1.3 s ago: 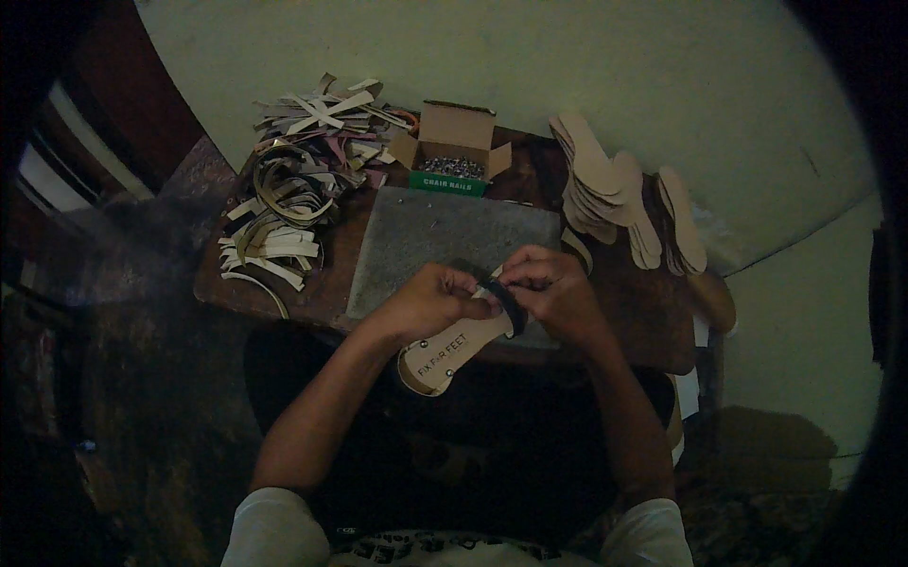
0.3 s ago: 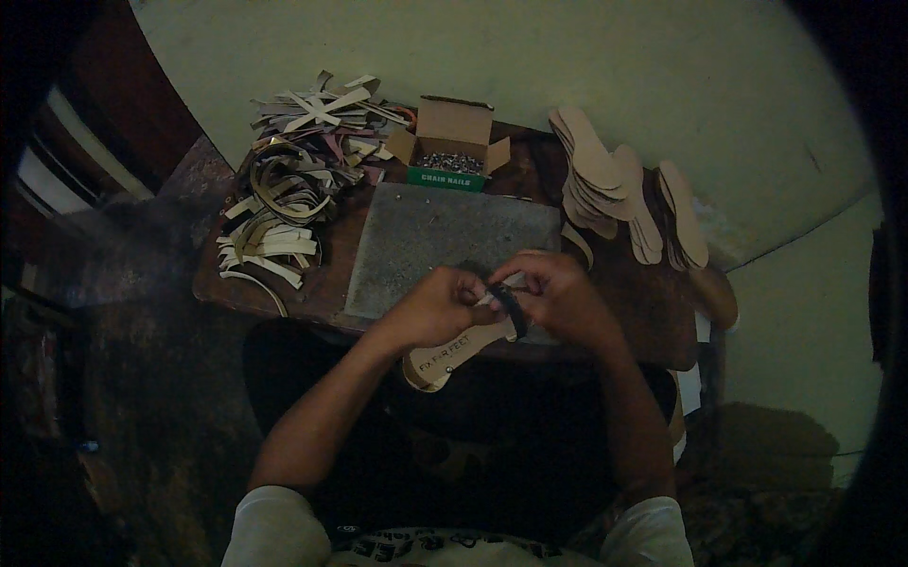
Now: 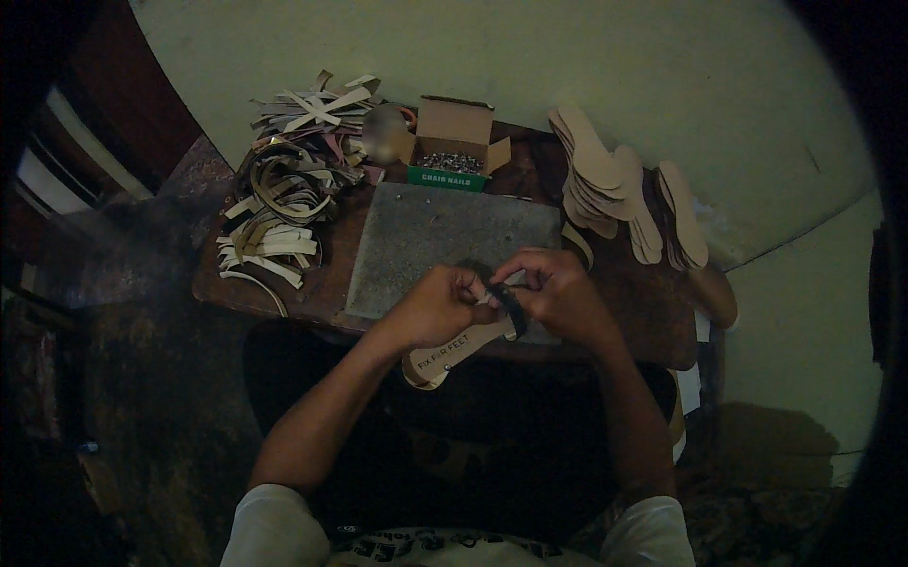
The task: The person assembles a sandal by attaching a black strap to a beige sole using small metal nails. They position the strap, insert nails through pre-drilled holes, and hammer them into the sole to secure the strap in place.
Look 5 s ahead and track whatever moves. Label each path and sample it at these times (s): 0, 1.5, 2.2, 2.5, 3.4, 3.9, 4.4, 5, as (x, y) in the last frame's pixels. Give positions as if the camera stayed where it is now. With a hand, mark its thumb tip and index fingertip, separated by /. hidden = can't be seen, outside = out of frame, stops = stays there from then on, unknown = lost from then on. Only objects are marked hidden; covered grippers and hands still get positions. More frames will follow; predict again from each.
beige sandal sole: (471, 335) (416, 235) (478, 264) (481, 249) (482, 246) (475, 263) (478, 261) (465, 252)
black strap: (509, 305) (420, 192) (487, 253) (481, 256) (475, 265) (478, 245) (481, 243) (468, 227)
left hand: (495, 314)/(485, 311) (419, 205)/(411, 216) (481, 258)/(465, 254) (479, 259)/(458, 248) (484, 258)/(460, 253) (472, 256)/(480, 246) (471, 252)/(479, 248) (461, 237)/(468, 240)
right hand: (510, 300)/(504, 283) (457, 221)/(459, 215) (525, 256)/(522, 243) (522, 256)/(522, 244) (526, 255)/(525, 244) (530, 250)/(526, 239) (532, 244)/(534, 234) (505, 259)/(514, 227)

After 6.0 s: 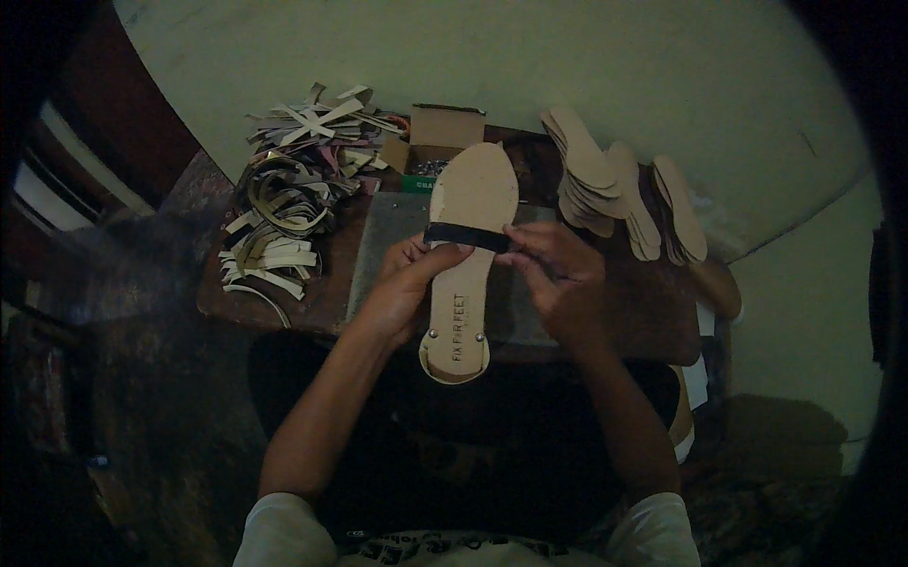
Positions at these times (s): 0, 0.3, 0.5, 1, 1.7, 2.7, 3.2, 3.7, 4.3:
beige sandal sole: (464, 264) (460, 263) (462, 264) (465, 262) (459, 242) (484, 259) stops
black strap: (468, 237) (462, 238) (465, 240) (466, 242) (452, 258) (469, 286) (467, 284) (470, 286) (461, 281)
left hand: (463, 249)/(472, 249) (458, 252)/(467, 249) (459, 252)/(469, 245) (461, 258)/(470, 242) (460, 255)/(459, 234) (470, 288)/(453, 274) (473, 285)/(450, 275) (474, 286)/(457, 276) (467, 279)/(447, 269)
right hand: (507, 263)/(512, 234) (500, 269)/(506, 244) (504, 266)/(507, 243) (509, 263)/(510, 238) (507, 267)/(504, 245) (516, 289)/(514, 276) (516, 287)/(518, 274) (520, 285)/(518, 275) (513, 271)/(531, 234)

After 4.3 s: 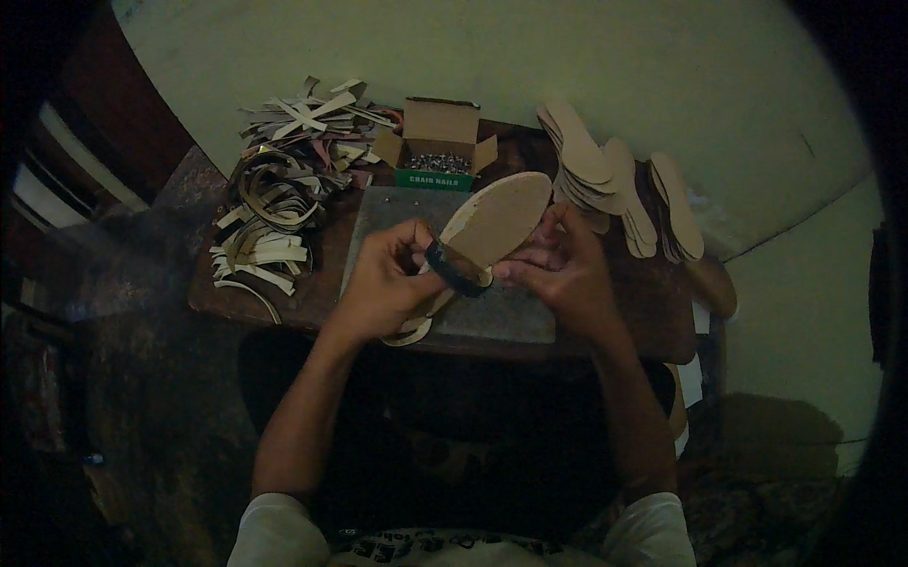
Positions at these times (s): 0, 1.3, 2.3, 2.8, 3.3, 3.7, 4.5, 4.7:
beige sandal sole: (472, 251) (482, 256) (481, 256) (454, 235) (480, 244) (479, 281) (470, 242) (456, 249)
black strap: (453, 276) (457, 284) (458, 280) (449, 249) (455, 284) (440, 279) (459, 261) (452, 242)
left hand: (459, 275)/(438, 265) (462, 280)/(444, 268) (464, 277)/(448, 267) (450, 248)/(450, 232) (466, 269)/(444, 261) (453, 270)/(441, 266) (463, 260)/(456, 247) (452, 252)/(453, 241)
right hand: (506, 267)/(525, 230) (499, 275)/(500, 239) (496, 264)/(501, 245) (491, 262)/(499, 232) (504, 256)/(503, 245) (503, 287)/(514, 247) (513, 245)/(514, 228) (494, 253)/(502, 217)

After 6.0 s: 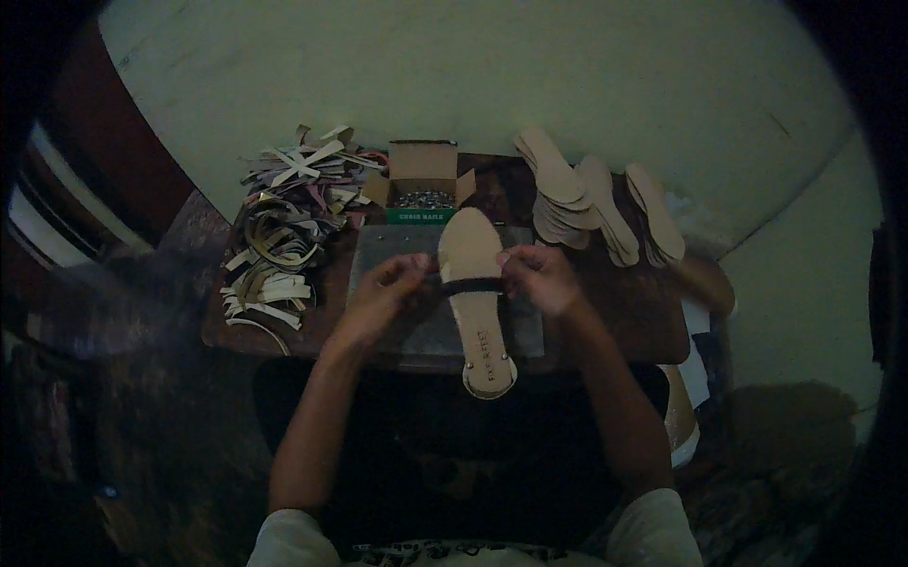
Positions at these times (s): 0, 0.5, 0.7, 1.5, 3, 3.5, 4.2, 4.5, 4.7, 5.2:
beige sandal sole: (475, 302) (462, 309) (468, 309) (475, 337) (462, 313) (478, 308) (481, 307) (486, 307) (485, 305) (478, 302)
black strap: (472, 285) (455, 290) (463, 289) (475, 331) (459, 309) (477, 312) stops
black strap: hidden (551, 277) (552, 283) (504, 263) (464, 251) (470, 259) (492, 289) (459, 253) (467, 257) (475, 253)
left hand: (435, 269)/(435, 272) (432, 268)/(428, 278) (435, 266)/(435, 276) (457, 287)/(457, 292) (434, 268)/(432, 256) (445, 282)/(439, 267) (484, 316)/(481, 279) (443, 279)/(437, 256) stops
right hand: (499, 256)/(495, 266) (569, 292)/(562, 276) (559, 295)/(554, 282) (508, 282)/(512, 258) (500, 286)/(502, 266) (495, 266)/(499, 249) (497, 269)/(497, 248) (495, 266)/(496, 244) (495, 265)/(498, 242) (499, 264)/(504, 243)

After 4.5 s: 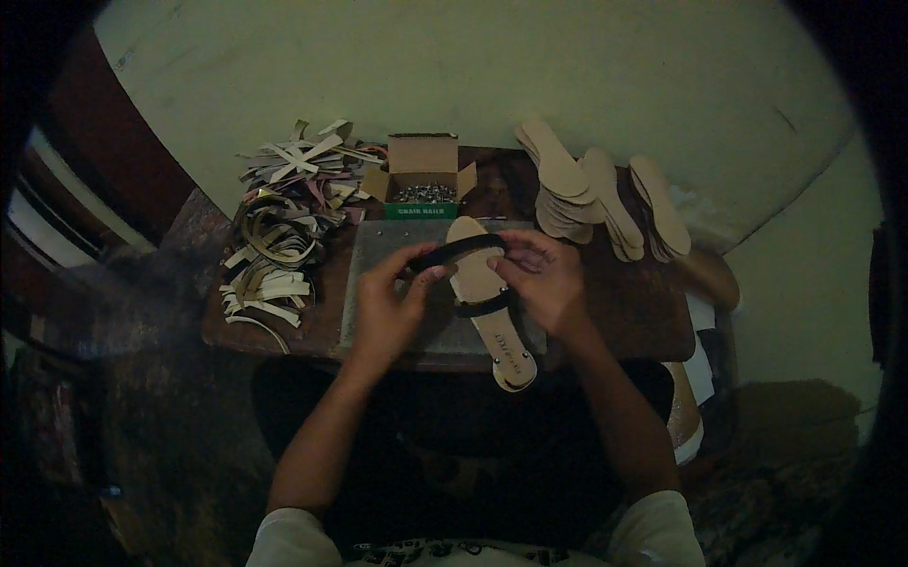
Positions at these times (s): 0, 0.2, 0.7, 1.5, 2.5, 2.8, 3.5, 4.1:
beige sandal sole: (487, 303) (486, 301) (479, 298) (473, 304) (466, 308) (470, 315) (367, 259) (378, 257)
black strap: (484, 306) (484, 306) (477, 304) (472, 309) (466, 310) (469, 310) (358, 242) (374, 247)
black strap: (458, 248) (467, 251) (476, 248) (469, 257) (466, 260) (467, 266) (340, 203) (355, 206)
left hand: (442, 275)/(436, 251) (438, 272)/(434, 252) (445, 272)/(439, 251) (451, 276)/(434, 253) (442, 275)/(439, 255) (450, 280)/(442, 269) (326, 228)/(328, 219) (339, 225)/(339, 219)
right hand: (495, 261)/(497, 239) (496, 260)/(498, 236) (500, 259)/(505, 237) (495, 263)/(499, 244) (489, 271)/(497, 253) (486, 274)/(497, 257) (453, 202)/(445, 188) (442, 186)/(442, 181)

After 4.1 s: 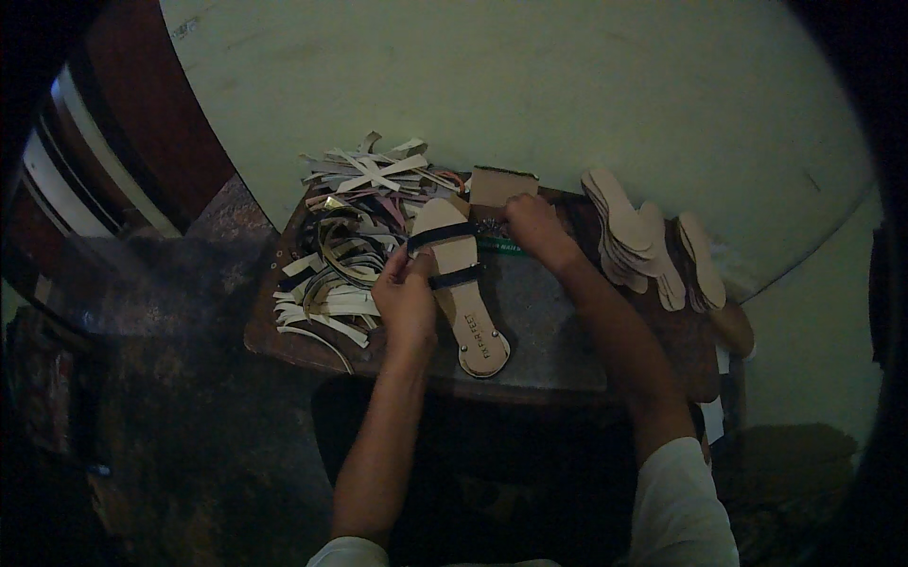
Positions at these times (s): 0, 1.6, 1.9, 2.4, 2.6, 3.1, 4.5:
beige sandal sole: (458, 286) (521, 351) (536, 371) (536, 371) (534, 378) (541, 386) (536, 376)
black strap: (455, 276) (526, 344) (540, 369) (539, 372) (540, 373) (543, 384) (540, 368)
black strap: (441, 232) (541, 302) (565, 331) (564, 333) (568, 334) (568, 340) (570, 300)
left hand: (425, 250)/(419, 242) (522, 307)/(517, 300) (543, 329)/(542, 319) (536, 325)/(541, 314) (542, 326)/(546, 312) (543, 336)/(545, 320) (542, 332)/(539, 328)
right hand: (511, 221)/(510, 217) (584, 306)/(582, 295) (580, 320)/(581, 308) (572, 324)/(570, 315) (573, 324)/(569, 316) (565, 330)/(559, 326) (567, 319)/(567, 310)

